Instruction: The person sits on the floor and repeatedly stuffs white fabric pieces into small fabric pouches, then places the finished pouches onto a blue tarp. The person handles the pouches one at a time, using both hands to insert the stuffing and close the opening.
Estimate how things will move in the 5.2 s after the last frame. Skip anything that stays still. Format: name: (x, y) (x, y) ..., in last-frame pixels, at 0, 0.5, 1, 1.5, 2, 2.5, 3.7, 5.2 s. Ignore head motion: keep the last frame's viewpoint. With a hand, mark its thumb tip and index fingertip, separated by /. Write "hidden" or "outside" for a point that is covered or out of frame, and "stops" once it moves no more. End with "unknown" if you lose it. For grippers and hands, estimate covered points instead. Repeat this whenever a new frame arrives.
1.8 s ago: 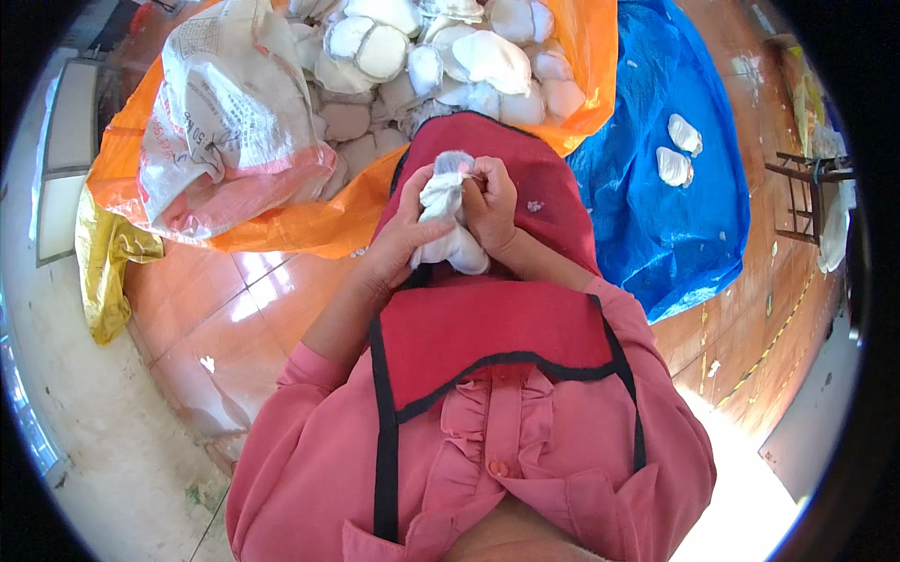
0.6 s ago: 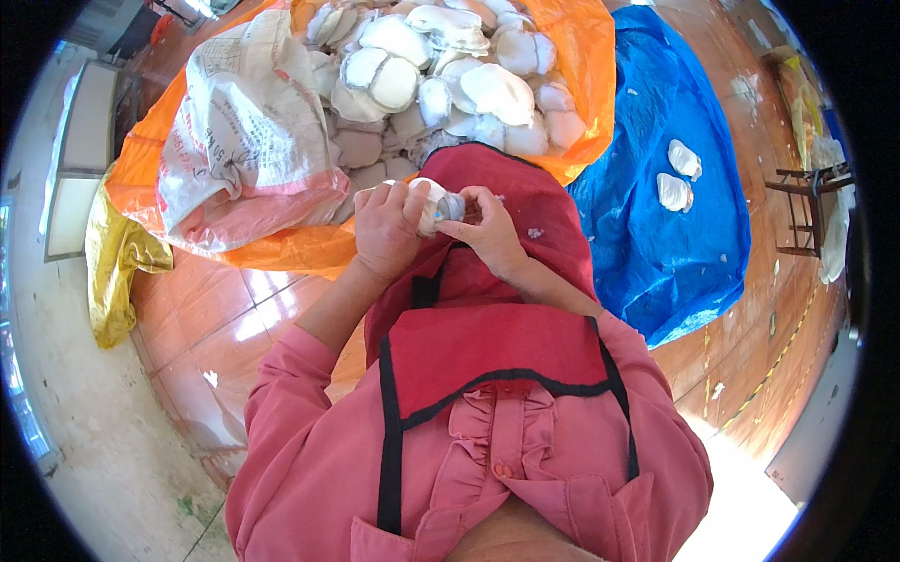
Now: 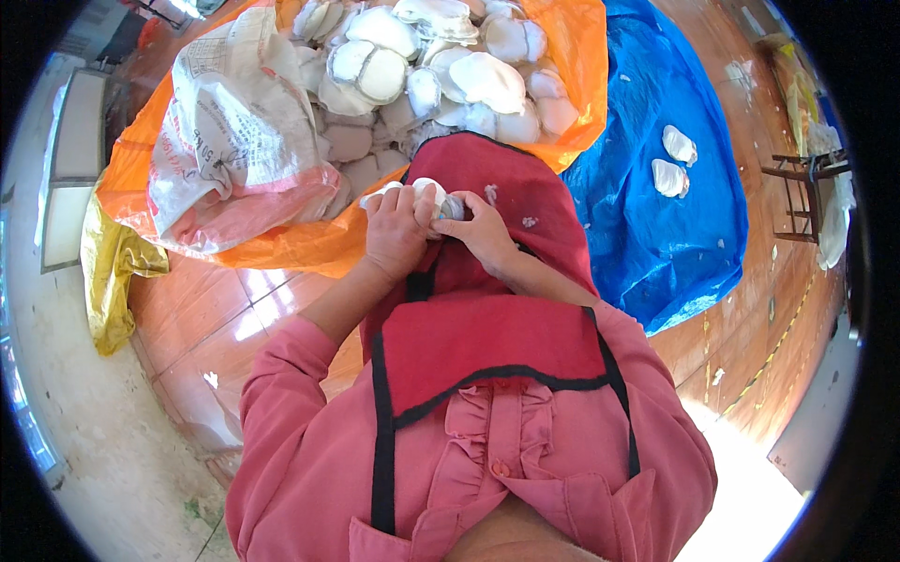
white and grey fabric pouch bundle: (416, 204) (422, 204) (435, 211) (433, 208) (433, 207) (445, 275) (450, 274) (442, 213)
left hand: (433, 218)/(433, 185) (439, 224)/(453, 198) (432, 208)/(428, 192) (434, 213)/(426, 189) (456, 230)/(450, 183) (443, 300)/(437, 263) (427, 286)/(407, 282) (455, 218)/(434, 196)
right hand: (435, 224)/(446, 200) (441, 231)/(451, 214) (438, 222)/(455, 213) (443, 220)/(452, 197) (461, 217)/(468, 197) (465, 280)/(461, 256) (433, 229)/(437, 241) (469, 174)/(469, 192)

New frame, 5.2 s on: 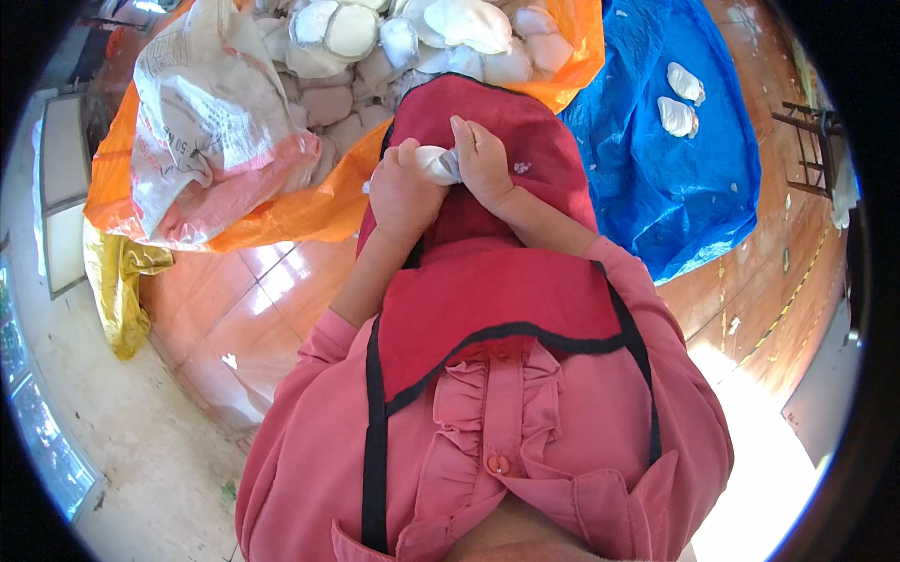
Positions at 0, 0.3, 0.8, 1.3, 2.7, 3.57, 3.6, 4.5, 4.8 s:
white and grey fabric pouch bundle: (429, 167) (426, 164) (424, 167) (425, 179) (444, 217) stops
left hand: (443, 170)/(418, 150) (443, 164)/(412, 153) (444, 172)/(415, 147) (454, 200)/(444, 152) (430, 168)/(418, 188) (435, 185)/(418, 197) (433, 187)/(416, 199) (432, 224)/(419, 218) (438, 203)/(443, 191)
right hand: (454, 122)/(456, 141) (436, 137)/(447, 144) (448, 181)/(448, 160) (451, 187)/(458, 180) (468, 223)/(471, 218) (479, 218)/(479, 206) (478, 218)/(477, 208) (465, 213)/(469, 205) (463, 199)/(465, 201)

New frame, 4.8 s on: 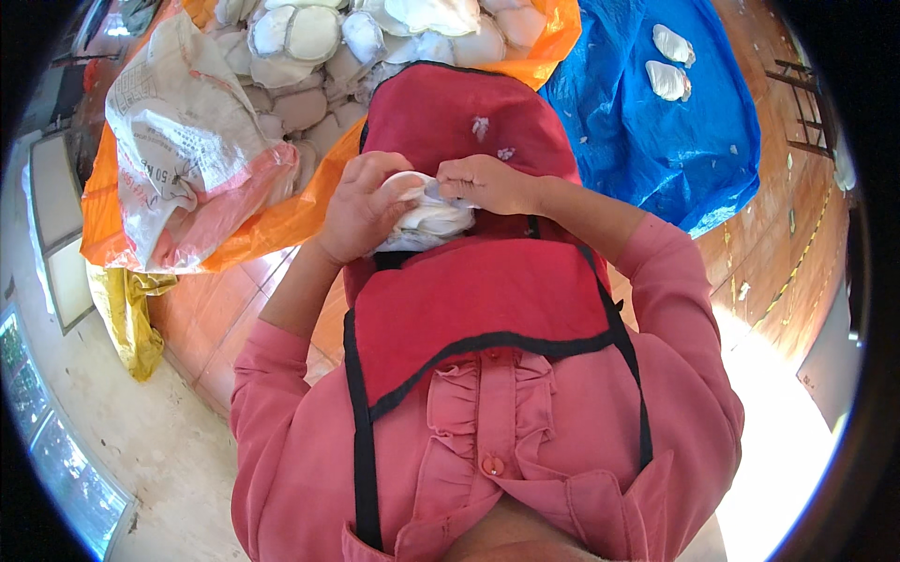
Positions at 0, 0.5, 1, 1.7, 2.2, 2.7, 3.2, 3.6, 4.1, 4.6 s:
white and grey fabric pouch bundle: (423, 215) (435, 220) (433, 212) (405, 201) (400, 213) (396, 224) (407, 230) (413, 228) (420, 223) (441, 189)
left hand: (414, 202)/(417, 189) (432, 225)/(425, 194) (417, 214)/(418, 199) (397, 189)/(385, 171) (394, 212)/(386, 196) (394, 228)/(388, 202) (396, 229)/(375, 216) (396, 230)/(386, 214) (403, 233)/(401, 208) (433, 204)/(417, 170)
right hand: (441, 193)/(445, 194) (422, 172)/(425, 188) (431, 166)/(430, 182) (425, 197)/(405, 167) (412, 222)/(402, 182) (409, 237)/(403, 186) (422, 231)/(406, 196) (410, 221)/(411, 197) (416, 210)/(420, 197) (438, 171)/(436, 154)

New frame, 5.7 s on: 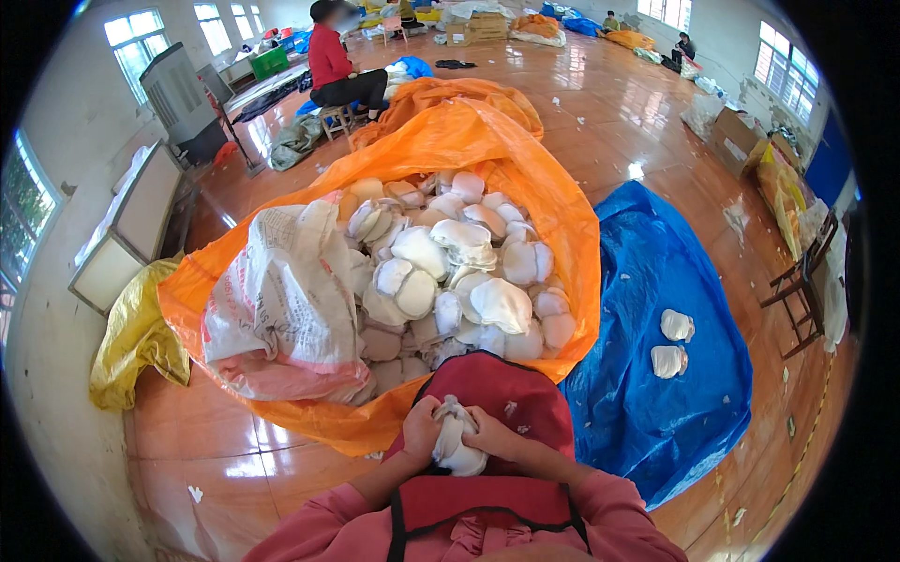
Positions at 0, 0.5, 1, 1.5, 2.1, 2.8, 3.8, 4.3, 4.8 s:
white and grey fabric pouch bundle: (457, 437) (455, 434) (449, 444) (443, 443) (445, 446) (444, 454) (433, 456) stops
left hand: (451, 414)/(438, 412) (446, 412)/(441, 404) (439, 441)/(443, 430) (435, 432)/(425, 426) (430, 442)/(423, 429) (426, 453)/(423, 446) (426, 446)/(420, 431) (419, 455)/(410, 445) (416, 463)/(405, 451)
right hand: (460, 438)/(458, 413) (450, 431)/(457, 411) (445, 441)/(455, 417) (438, 439)/(454, 417) (454, 439)/(448, 426) (449, 451)/(450, 432) (435, 455)/(439, 443) (447, 456)/(438, 442) (445, 461)/(434, 440)

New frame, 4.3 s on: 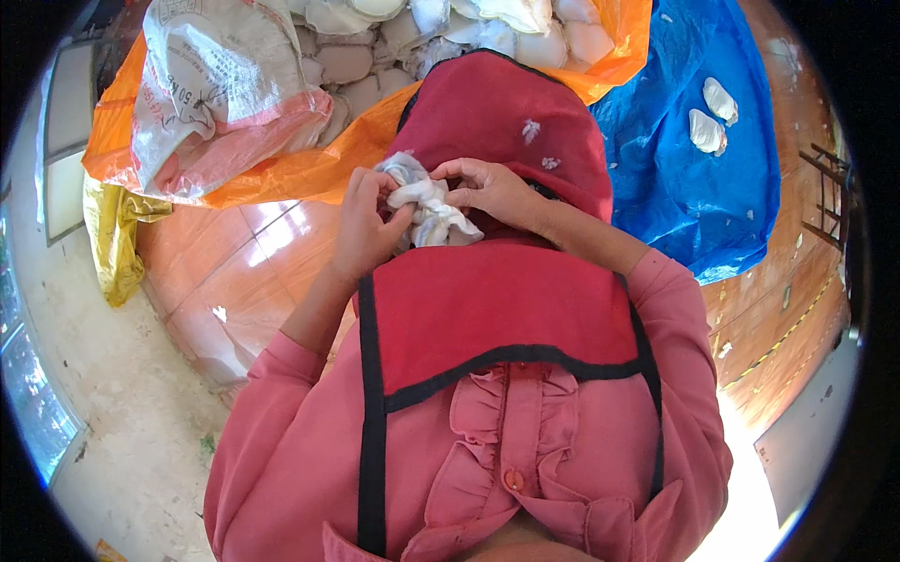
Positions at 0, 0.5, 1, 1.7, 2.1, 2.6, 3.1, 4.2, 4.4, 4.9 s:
white and grey fabric pouch bundle: (426, 205) (422, 208) (416, 208) (408, 208) (408, 208) (407, 210) (414, 209) (447, 195) (460, 195) (456, 211)
left hand: (406, 204)/(392, 191) (404, 216)/(386, 200) (392, 209)/(385, 191) (390, 204)/(387, 190) (393, 196)/(383, 179) (387, 202)/(382, 187) (390, 204)/(388, 192) (442, 197)/(428, 174) (452, 195)/(430, 183) (435, 229)/(410, 223)
right hand: (444, 200)/(430, 180) (441, 210)/(424, 179) (430, 215)/(424, 187) (413, 206)/(414, 175) (414, 204)/(415, 177) (414, 206)/(420, 186) (431, 196)/(428, 181) (447, 153)/(465, 163) (451, 148)/(472, 160) (450, 170)/(463, 188)

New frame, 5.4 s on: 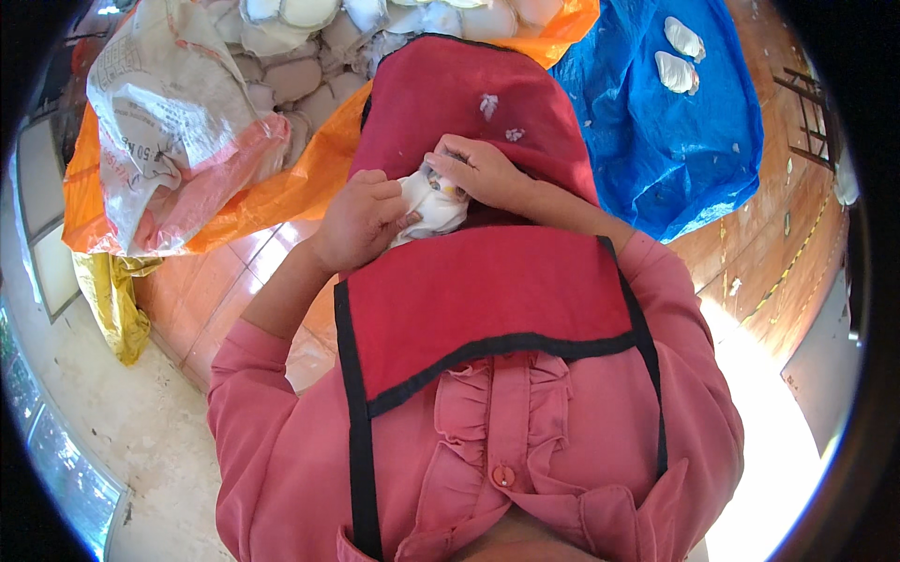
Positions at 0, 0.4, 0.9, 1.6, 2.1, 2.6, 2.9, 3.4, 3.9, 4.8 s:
white and grey fabric pouch bundle: (429, 204) (431, 210) (433, 213) (431, 210) (412, 149) (417, 151) (413, 125) (394, 106) (405, 140) (455, 153)
left hand: (413, 221)/(390, 221) (416, 214)/(398, 214) (415, 218)/(395, 214) (411, 224)/(394, 218) (449, 184)/(419, 125) (419, 149)/(409, 131) (406, 122)/(395, 111) (384, 108)/(376, 92) (413, 143)/(407, 100) (449, 162)/(430, 143)
right hand: (429, 163)/(439, 169) (424, 180)/(427, 172) (419, 178)/(427, 185) (435, 182)/(437, 176) (412, 93)/(431, 107) (427, 99)/(438, 118) (431, 76)/(435, 92) (416, 86)/(416, 72) (431, 147)/(421, 96) (461, 127)/(450, 112)

